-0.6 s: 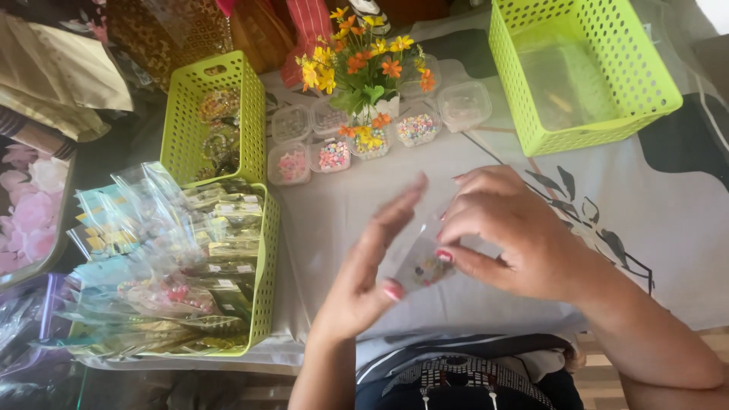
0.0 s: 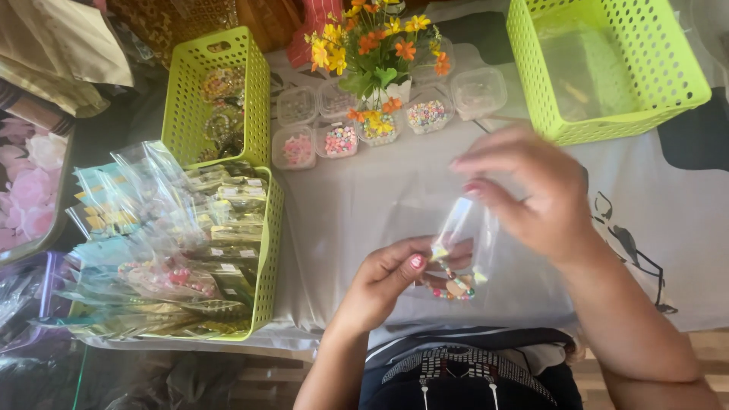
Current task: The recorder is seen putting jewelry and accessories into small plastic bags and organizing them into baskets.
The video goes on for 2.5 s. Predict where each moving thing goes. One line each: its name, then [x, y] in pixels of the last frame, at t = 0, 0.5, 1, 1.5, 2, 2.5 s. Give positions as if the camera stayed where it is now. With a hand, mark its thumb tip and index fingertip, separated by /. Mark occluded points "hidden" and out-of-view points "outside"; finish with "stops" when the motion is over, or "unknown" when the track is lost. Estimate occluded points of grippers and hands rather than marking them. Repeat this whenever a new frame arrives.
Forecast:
clear plastic bag with colorful bead bracelet: [460, 255] [433, 273] [442, 249] [430, 240] [329, 199] [179, 213]
left hand: [423, 257]/[451, 239] [384, 251]/[440, 249] [414, 260]/[389, 217] [416, 257]/[385, 228] [363, 291]/[353, 277] [370, 297]/[366, 285]
right hand: [459, 199]/[459, 173] [465, 261]/[470, 252] [534, 221]/[465, 185] [441, 274]/[435, 231] [342, 193]/[332, 178] [205, 223]/[199, 214]

